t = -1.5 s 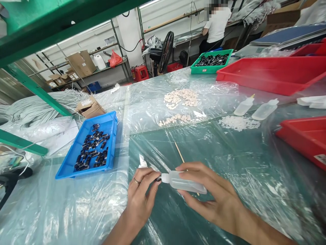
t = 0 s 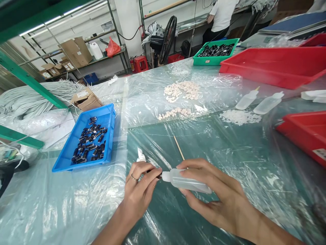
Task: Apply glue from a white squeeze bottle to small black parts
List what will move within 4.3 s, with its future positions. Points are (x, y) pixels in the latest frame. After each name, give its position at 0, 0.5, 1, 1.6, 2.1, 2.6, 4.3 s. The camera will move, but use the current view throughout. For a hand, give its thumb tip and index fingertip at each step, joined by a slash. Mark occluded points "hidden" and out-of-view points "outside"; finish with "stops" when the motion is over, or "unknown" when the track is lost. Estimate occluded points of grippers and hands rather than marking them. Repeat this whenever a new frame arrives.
white squeeze glue bottle: (187, 180) (188, 181) (192, 168) (196, 134) (194, 138) stops
small black plastic part: (159, 176) (160, 176) (159, 173) (162, 175) (158, 174) (159, 175) (165, 181)
left hand: (157, 176)/(163, 171) (157, 176)/(163, 171) (158, 176)/(162, 170) (163, 180)/(165, 171) (160, 178)/(162, 170) (161, 177)/(164, 172) (170, 184)/(171, 183)
right hand: (183, 188)/(179, 176) (184, 188)/(179, 176) (187, 177)/(188, 162) (196, 133)/(194, 127) (210, 121)/(207, 115) (179, 105)/(180, 105) (180, 191)/(168, 188)

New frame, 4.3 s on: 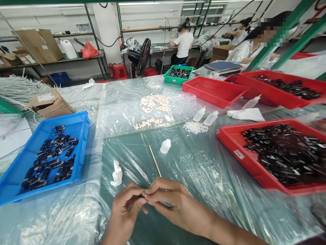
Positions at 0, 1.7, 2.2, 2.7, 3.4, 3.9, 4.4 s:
small black plastic part: (141, 195) (141, 205) (144, 216) (130, 213) (35, 166) hidden hidden
tiny beige insert: (144, 194) (144, 201) hidden hidden hidden hidden hidden
left hand: (145, 197)/(146, 196) (145, 208)/(142, 200) (146, 220)/(148, 210) (136, 208)/(135, 194) (47, 156)/(45, 153) (105, 172)/(113, 166) (120, 170)/(121, 166)

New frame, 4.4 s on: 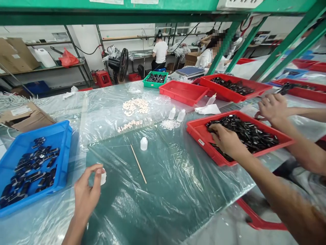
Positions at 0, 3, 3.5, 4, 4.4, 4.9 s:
white squeeze glue bottle: (144, 144) hidden hidden (145, 165) (141, 165) (143, 173)
left hand: (100, 170)/(102, 167) (111, 188)/(115, 181) (111, 188)/(114, 182) unknown

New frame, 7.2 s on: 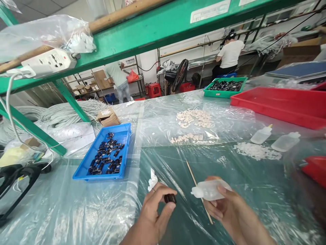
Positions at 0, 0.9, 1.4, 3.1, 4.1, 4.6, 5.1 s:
white squeeze glue bottle: (211, 190) (209, 206) (214, 224) (218, 228) (217, 171) (212, 170) (211, 169)
small black plastic part: hidden (176, 206) (176, 207) (182, 211) (179, 208) (144, 171) (152, 181)
right hand: (217, 185)/(210, 187) (209, 210)/(206, 198) (207, 234)/(211, 207) (209, 231)/(212, 218) (217, 174)/(210, 163) (210, 177)/(215, 160) (161, 133)/(162, 130)

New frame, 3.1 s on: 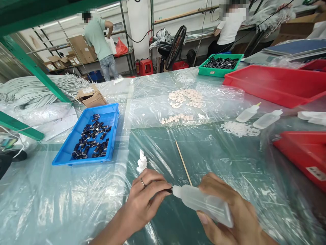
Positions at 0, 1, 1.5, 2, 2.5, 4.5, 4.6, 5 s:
white squeeze glue bottle: (204, 203) (204, 149) (199, 148) stops
small black plastic part: (169, 191) (166, 188) (130, 153) (138, 164) (143, 166) (152, 186) (158, 192) (160, 191)
left hand: (169, 189)/(173, 187) (168, 189)/(169, 186) (132, 156)/(132, 153) (142, 166)/(143, 163) (147, 169)/(147, 166) (163, 186)/(155, 193) (165, 193)/(160, 197) (167, 193)/(164, 195)
right hand: (195, 209)/(199, 196) (205, 153)/(199, 142) (196, 154)/(202, 138) (150, 113)/(150, 109) (153, 156)/(153, 153) unknown

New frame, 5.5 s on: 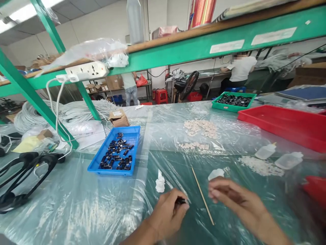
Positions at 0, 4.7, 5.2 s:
small black plastic part: (181, 201) (197, 219) (195, 217)
left hand: (186, 204)/(187, 202) (185, 229)/(193, 229) unknown
right hand: (214, 194)/(212, 187) (200, 219)/(200, 217) (200, 218)/(198, 216)

